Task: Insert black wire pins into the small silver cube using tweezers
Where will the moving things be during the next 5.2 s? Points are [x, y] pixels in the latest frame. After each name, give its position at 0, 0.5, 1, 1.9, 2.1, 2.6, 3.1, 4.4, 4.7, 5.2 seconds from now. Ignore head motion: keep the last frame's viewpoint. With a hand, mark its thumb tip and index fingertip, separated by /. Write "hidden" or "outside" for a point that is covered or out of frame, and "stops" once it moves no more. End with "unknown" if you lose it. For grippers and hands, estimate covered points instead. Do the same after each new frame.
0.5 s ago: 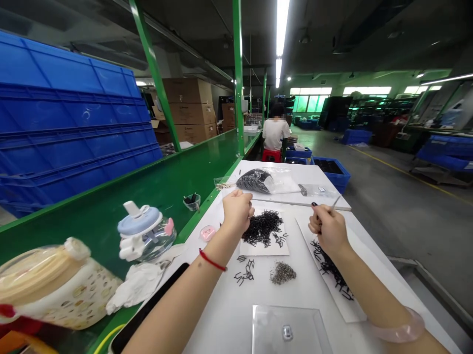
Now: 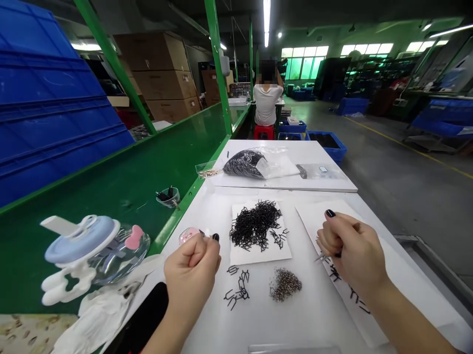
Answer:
metal tweezers: [330, 255] [319, 256] [316, 256] [317, 254] [318, 250] [318, 252] [319, 251] [316, 257] [316, 257] [315, 261]
left hand: [214, 234]/[196, 264] [216, 237]/[193, 266] [218, 234]/[210, 259] [214, 231]/[207, 258] [212, 231]/[202, 262] [210, 230]/[199, 263] [212, 229]/[201, 261] [230, 251]/[225, 223] [220, 247]/[233, 211] [217, 233]/[226, 238]
right hand: [323, 211]/[345, 242] [312, 236]/[338, 246] [307, 238]/[332, 245] [298, 233]/[325, 252] [299, 232]/[326, 250] [301, 229]/[327, 248] [301, 228]/[323, 249] [299, 232]/[326, 250] [299, 232]/[326, 250] [298, 232]/[318, 251]

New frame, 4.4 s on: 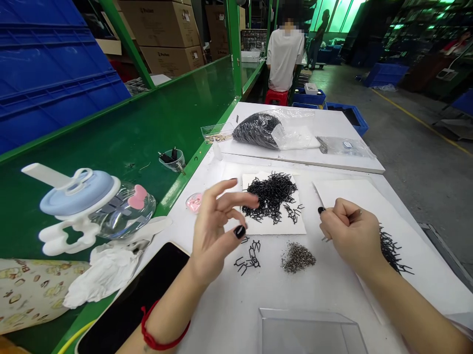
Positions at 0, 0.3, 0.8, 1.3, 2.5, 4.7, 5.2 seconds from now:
metal tweezers: [334, 234] [333, 234] [331, 238] [329, 237] [334, 235] [344, 210] [344, 220]
clear plastic box: [312, 333] [312, 333] [312, 333] [312, 333] [312, 333] [312, 333] outside
left hand: [246, 221]/[239, 188] [234, 215]/[249, 175] [228, 199]/[238, 205] [235, 204]/[245, 220] [241, 250]/[231, 247] [226, 282]/[231, 279] outside/[288, 318]
right hand: [317, 207]/[348, 229] [316, 208]/[347, 229] [315, 207]/[336, 229] [315, 212]/[345, 232] [322, 218]/[350, 227] [321, 197]/[326, 229] [317, 199]/[316, 228]

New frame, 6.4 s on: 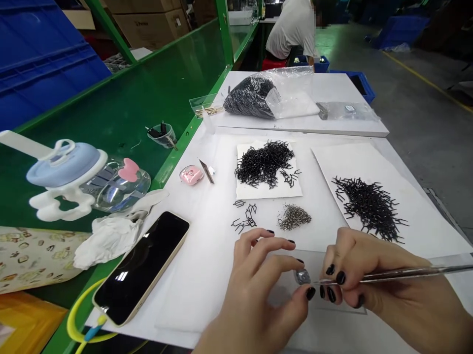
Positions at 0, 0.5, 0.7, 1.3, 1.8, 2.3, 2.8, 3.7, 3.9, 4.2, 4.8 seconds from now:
metal tweezers: [395, 274] [390, 286] [390, 286] [393, 284] [395, 282] [394, 282] [396, 222] [374, 220] [374, 221] [387, 256] [380, 269]
left hand: [295, 279]/[303, 272] [294, 279]/[304, 273] [295, 278]/[303, 269] [296, 279]/[304, 270] [296, 280]/[304, 271] [296, 279]/[304, 271] [294, 281]/[299, 265] [286, 282]/[297, 276] [287, 281]/[299, 277] [290, 284]/[298, 277] [291, 285]/[298, 276]
right hand: [342, 291]/[345, 301] [336, 297]/[342, 300] [336, 299]/[340, 306] [334, 297]/[341, 299] [337, 296]/[342, 303] [339, 295]/[342, 303] [342, 220]/[342, 218] [325, 223]/[322, 223] [326, 223]/[323, 223] [344, 268]/[355, 267] [336, 285]/[343, 285]

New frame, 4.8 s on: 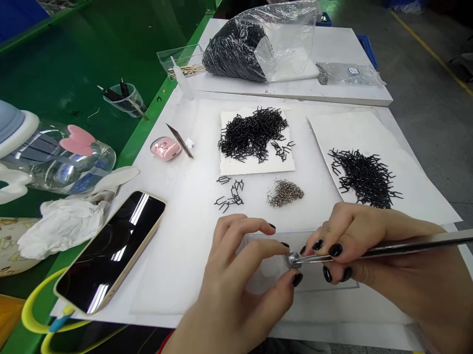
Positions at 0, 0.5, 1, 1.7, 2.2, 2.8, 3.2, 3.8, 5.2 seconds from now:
metal tweezers: [384, 248] [384, 247] [387, 249] [393, 203] [364, 193] [364, 194] [391, 267] [387, 259] [391, 261]
right hand: [329, 264]/[340, 267] [332, 269]/[341, 270] [335, 276]/[344, 275] [335, 209]/[343, 209] [319, 204]/[313, 204] [317, 203]/[311, 201] [368, 270]/[363, 284] [335, 276]/[345, 283] [339, 277]/[351, 293]

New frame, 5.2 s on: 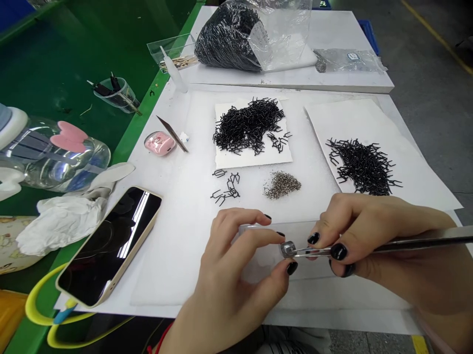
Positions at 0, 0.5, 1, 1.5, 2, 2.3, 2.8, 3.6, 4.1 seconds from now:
metal tweezers: [384, 246] hidden [150, 237] [143, 221] stops
small silver cube: [288, 249] [282, 252] [282, 252] [282, 252] [284, 247] [324, 215] hidden hidden hidden
left hand: [275, 255]/[281, 244] [241, 309]/[232, 298] [221, 317]/[230, 320] [239, 272]/[244, 280] [274, 248]/[286, 240] [319, 225]/[330, 208] unknown
right hand: [332, 265]/[343, 278] [322, 274]/[328, 299] [116, 238]/[134, 225] [219, 183]/[222, 173] [243, 177]/[250, 173] unknown

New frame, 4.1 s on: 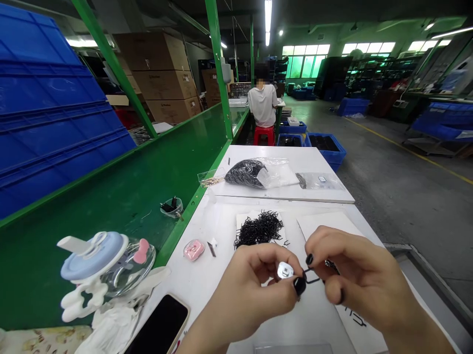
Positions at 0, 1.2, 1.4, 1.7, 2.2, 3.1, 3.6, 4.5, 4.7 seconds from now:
small silver cube: [285, 270] [299, 272] [298, 271] [297, 268] [296, 268] [294, 268] [289, 269] [294, 269] [285, 266]
black wire pin: [312, 275] [310, 266] [308, 265] [306, 261] [304, 260] [305, 263] [297, 263] [310, 257] [307, 253]
left hand: [296, 293]/[301, 285] [322, 287]/[331, 275] [318, 284]/[329, 275] [310, 281]/[322, 273] [310, 274]/[322, 275] [304, 273]/[307, 291] [301, 273]/[297, 299] [302, 274]/[316, 261] [291, 275]/[309, 260]
right hand: [319, 287]/[312, 275] [314, 262]/[312, 274] [313, 263]/[312, 274] [309, 259]/[305, 269] [307, 259]/[299, 265] [304, 260]/[301, 271] [299, 255]/[293, 269] [314, 247]/[311, 254] [310, 243]/[303, 252]

